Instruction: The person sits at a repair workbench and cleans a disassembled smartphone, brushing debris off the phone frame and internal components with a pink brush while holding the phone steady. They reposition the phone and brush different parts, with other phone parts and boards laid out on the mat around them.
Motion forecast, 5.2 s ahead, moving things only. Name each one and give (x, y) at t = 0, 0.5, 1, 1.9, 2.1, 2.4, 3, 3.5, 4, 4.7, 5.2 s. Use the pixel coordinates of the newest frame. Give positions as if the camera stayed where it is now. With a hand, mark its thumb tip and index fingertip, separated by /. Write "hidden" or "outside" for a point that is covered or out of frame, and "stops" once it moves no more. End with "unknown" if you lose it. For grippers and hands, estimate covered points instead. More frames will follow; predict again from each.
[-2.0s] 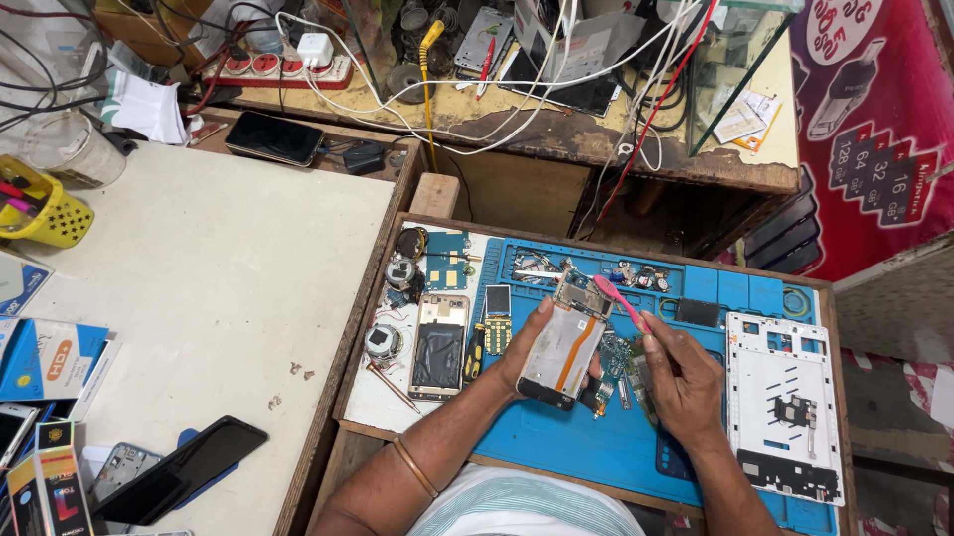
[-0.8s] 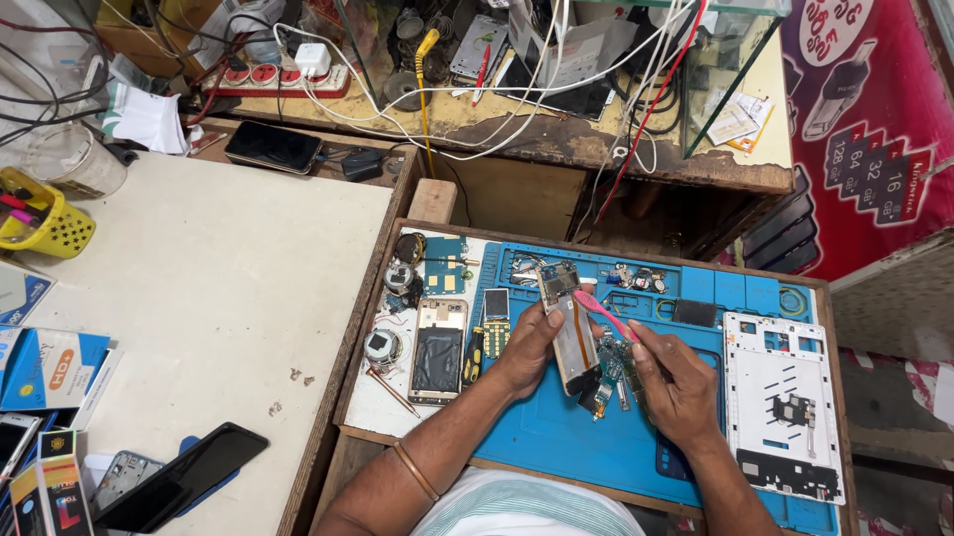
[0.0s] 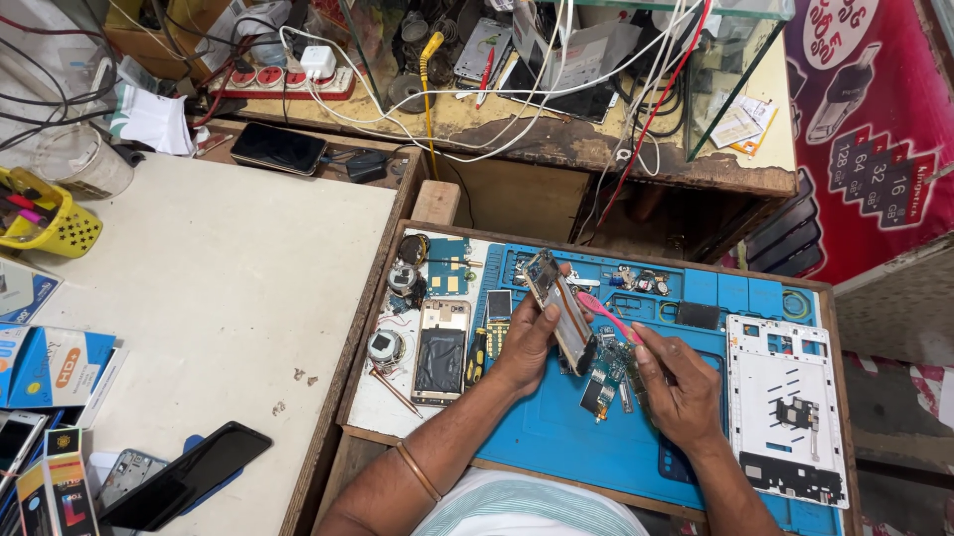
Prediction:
disassembled smartphone with orange ribbon cable: (560, 314) (558, 311) (570, 324) (568, 321) (567, 320) (567, 320) (575, 324) (577, 329) stops
pink brush: (617, 323) (618, 323) (624, 317) (629, 314) (624, 316) (625, 313) (620, 322) (645, 310) (630, 320) (634, 317) (644, 310)
left hand: (554, 310)/(564, 270) (536, 305)/(567, 268) (532, 301)/(599, 306) (531, 296)/(597, 304) (529, 295)/(596, 304) (530, 296)/(597, 303) (541, 299)/(603, 313) (547, 306)/(608, 315) (567, 314)/(617, 333) (556, 306)/(616, 322) (550, 302)/(616, 318)
right hand: (639, 354)/(636, 326) (640, 353)/(637, 324) (644, 350)/(645, 321) (647, 348)/(650, 320) (645, 349)/(647, 321) (646, 348)/(648, 321) (642, 352)/(641, 325) (658, 345)/(661, 318) (649, 351)/(651, 325) (652, 347)/(654, 321) (658, 345)/(663, 317)

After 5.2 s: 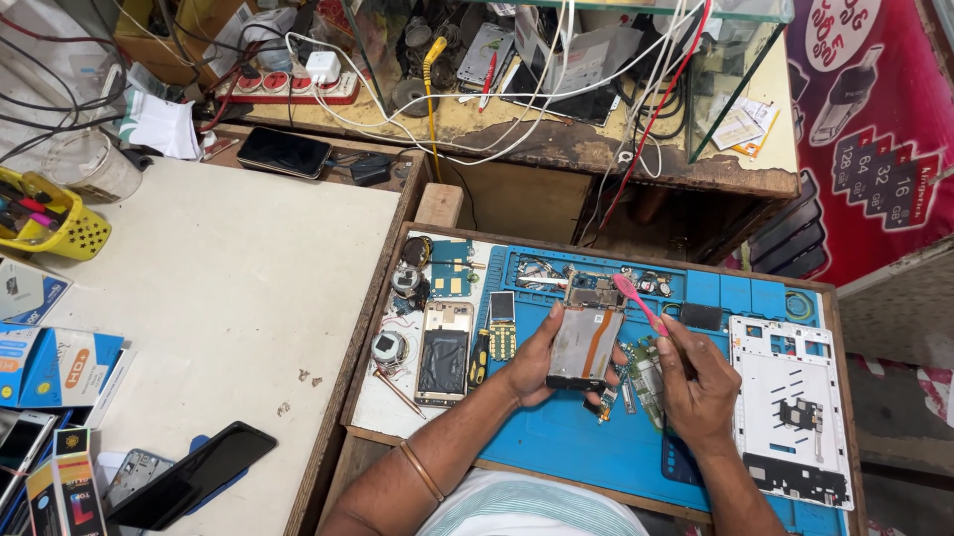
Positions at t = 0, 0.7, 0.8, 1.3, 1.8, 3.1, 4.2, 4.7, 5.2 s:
disassembled smartphone with orange ribbon cable: (586, 332) (578, 327) (582, 330) (591, 339) (571, 322) (596, 343) (567, 305) (573, 314) (562, 303)
pink brush: (647, 310) (622, 322) (621, 324) (621, 327) (638, 314) (640, 317) (627, 318) (620, 319) (613, 325)
left hand: (553, 302)/(619, 318) (541, 294)/(609, 314) (546, 296)/(612, 319) (558, 302)/(621, 326) (533, 293)/(604, 306) (571, 310)/(623, 331) (532, 294)/(593, 289) (537, 306)/(600, 295) (578, 332)/(569, 267)
right hand: (660, 344)/(665, 317) (645, 349)/(647, 324) (644, 350)/(645, 326) (644, 349)/(644, 326) (657, 346)/(660, 321) (663, 342)/(664, 319) (649, 349)/(649, 325) (642, 349)/(641, 325) (637, 352)/(636, 331)

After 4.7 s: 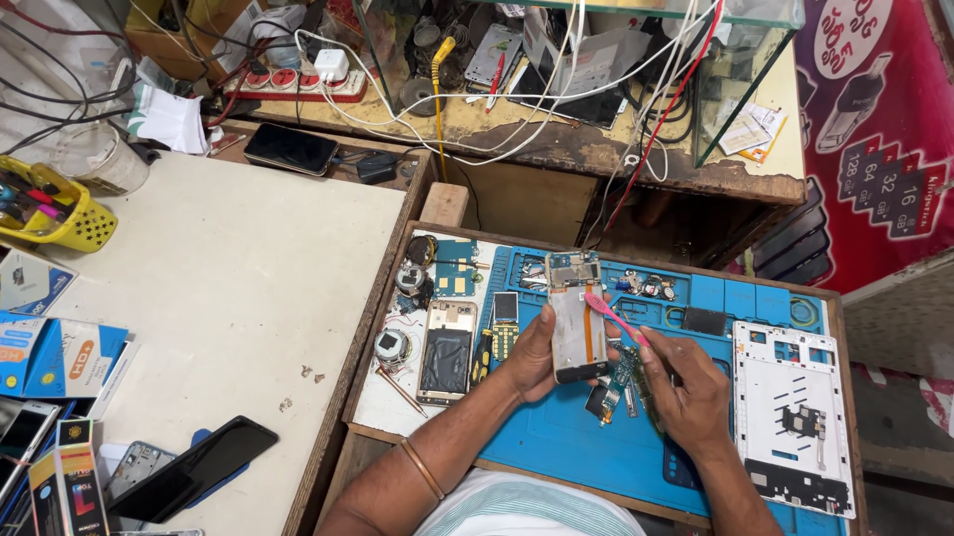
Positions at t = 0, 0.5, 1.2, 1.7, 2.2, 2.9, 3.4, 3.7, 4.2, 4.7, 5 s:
disassembled smartphone with orange ribbon cable: (577, 317) (566, 306) (583, 321) (594, 340) (596, 340) (547, 294) (574, 314) (558, 310) (566, 340) (573, 351) (578, 355)
pink brush: (623, 323) (616, 328) (614, 344) (614, 347) (615, 347) (631, 315) (652, 305) (654, 310) (654, 312) (636, 321) (636, 321)
left hand: (541, 309)/(604, 298) (581, 335)/(573, 270) (602, 365)/(589, 287) (606, 387)/(609, 305) (606, 391)/(611, 309) (580, 327)/(545, 262) (591, 354)/(575, 281) (534, 307)/(572, 277) (532, 292)/(605, 328) (559, 303)/(615, 338) (567, 307)/(619, 345)
right hand: (645, 353)/(645, 330) (640, 357)/(639, 335) (636, 363)/(638, 343) (637, 367)/(642, 350) (639, 367)/(642, 350) (652, 351)/(653, 328) (667, 343)/(671, 319) (667, 345)/(674, 319) (668, 347)/(671, 321) (658, 347)/(659, 325) (655, 347)/(656, 325)

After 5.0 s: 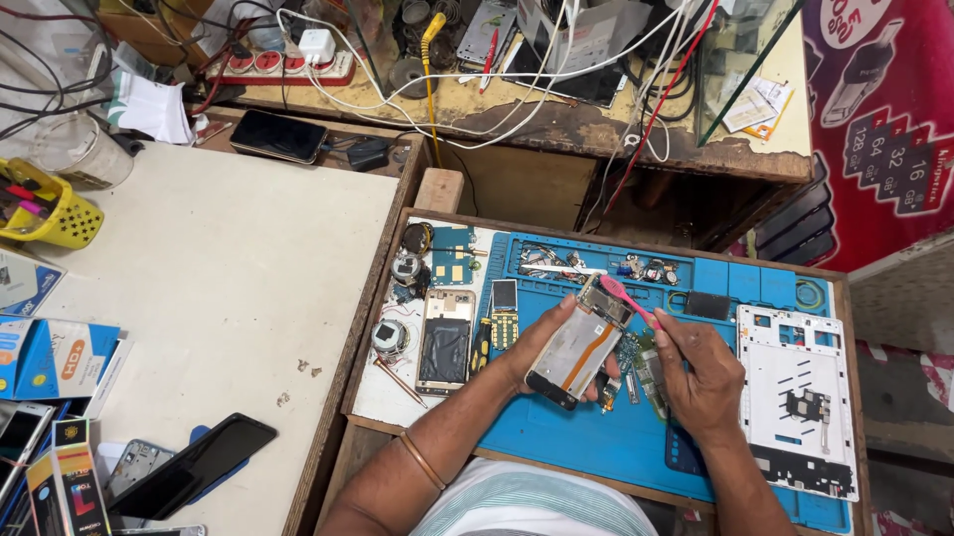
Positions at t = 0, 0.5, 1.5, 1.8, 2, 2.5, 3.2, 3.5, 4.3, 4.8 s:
disassembled smartphone with orange ribbon cable: (580, 342) (551, 314) (567, 327) (580, 341) (586, 347) (583, 344) (570, 314) (578, 312) (591, 322) (586, 330)
pink brush: (638, 308) (638, 303) (622, 323) (614, 328) (618, 327) (635, 311) (655, 292) (668, 285) (630, 296) (623, 317)
left hand: (568, 295)/(621, 332) (517, 269)/(590, 294) (535, 284)/(603, 304) (555, 298)/(618, 322) (564, 303)/(622, 329) (560, 299)/(618, 321) (542, 307)/(587, 274) (574, 327)/(584, 265) (574, 334)/(597, 287) (584, 311)/(590, 305)
right hand: (658, 334)/(659, 311) (661, 332)/(663, 309) (648, 347)/(649, 327) (640, 349)/(642, 332) (644, 347)/(646, 328) (657, 336)/(658, 314) (672, 330)/(673, 301) (672, 334)/(669, 302) (649, 344)/(631, 352) (637, 353)/(616, 352)

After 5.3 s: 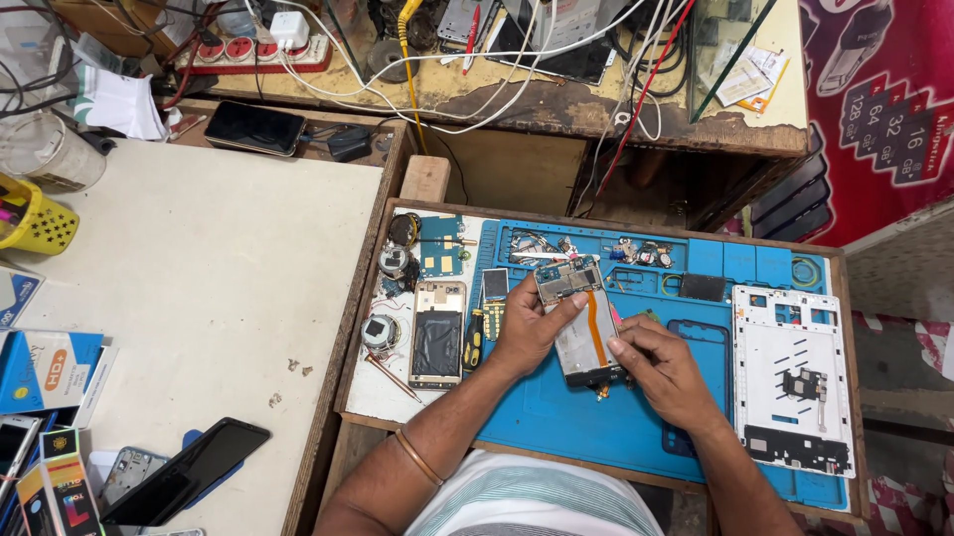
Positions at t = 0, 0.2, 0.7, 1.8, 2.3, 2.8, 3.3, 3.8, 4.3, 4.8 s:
right hand: (614, 348)/(604, 354) (611, 350)/(600, 359) (611, 353)/(603, 363) (593, 367)/(599, 365) (594, 365)/(601, 364) (594, 365)/(600, 366) (596, 361)/(600, 364) (595, 364)/(600, 365) (593, 366)/(597, 369) (590, 368)/(597, 374)

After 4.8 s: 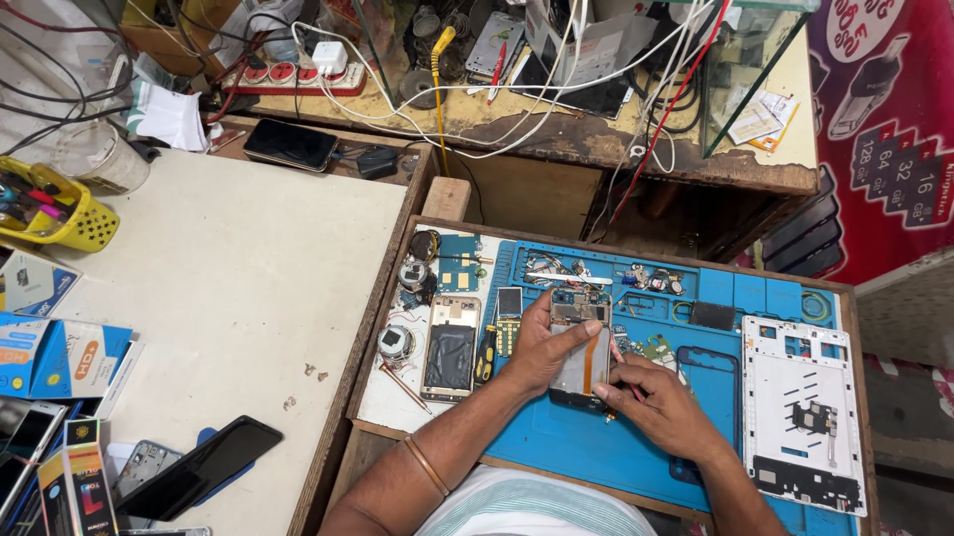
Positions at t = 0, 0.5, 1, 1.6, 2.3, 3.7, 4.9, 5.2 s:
disassembled smartphone with orange ribbon cable: (580, 350) (589, 341) (600, 340) (587, 342) (569, 322) (570, 324) (574, 328) (579, 330)
pink brush: (617, 353) (624, 336) (639, 344) (634, 318) (641, 307) stops
left hand: (596, 326)/(589, 304) (599, 321)/(596, 299) (570, 319)/(617, 308) (564, 351)/(613, 309) (553, 328)/(585, 289) (554, 327)/(589, 290) (564, 330)/(590, 292) (574, 343)/(592, 293)
right hand: (599, 392)/(606, 399) (615, 377)/(611, 388) (634, 371)/(623, 388) (624, 372)/(611, 373) (625, 361)/(618, 344) (621, 365)/(615, 349) (621, 363)/(617, 347) (627, 358)/(621, 343)

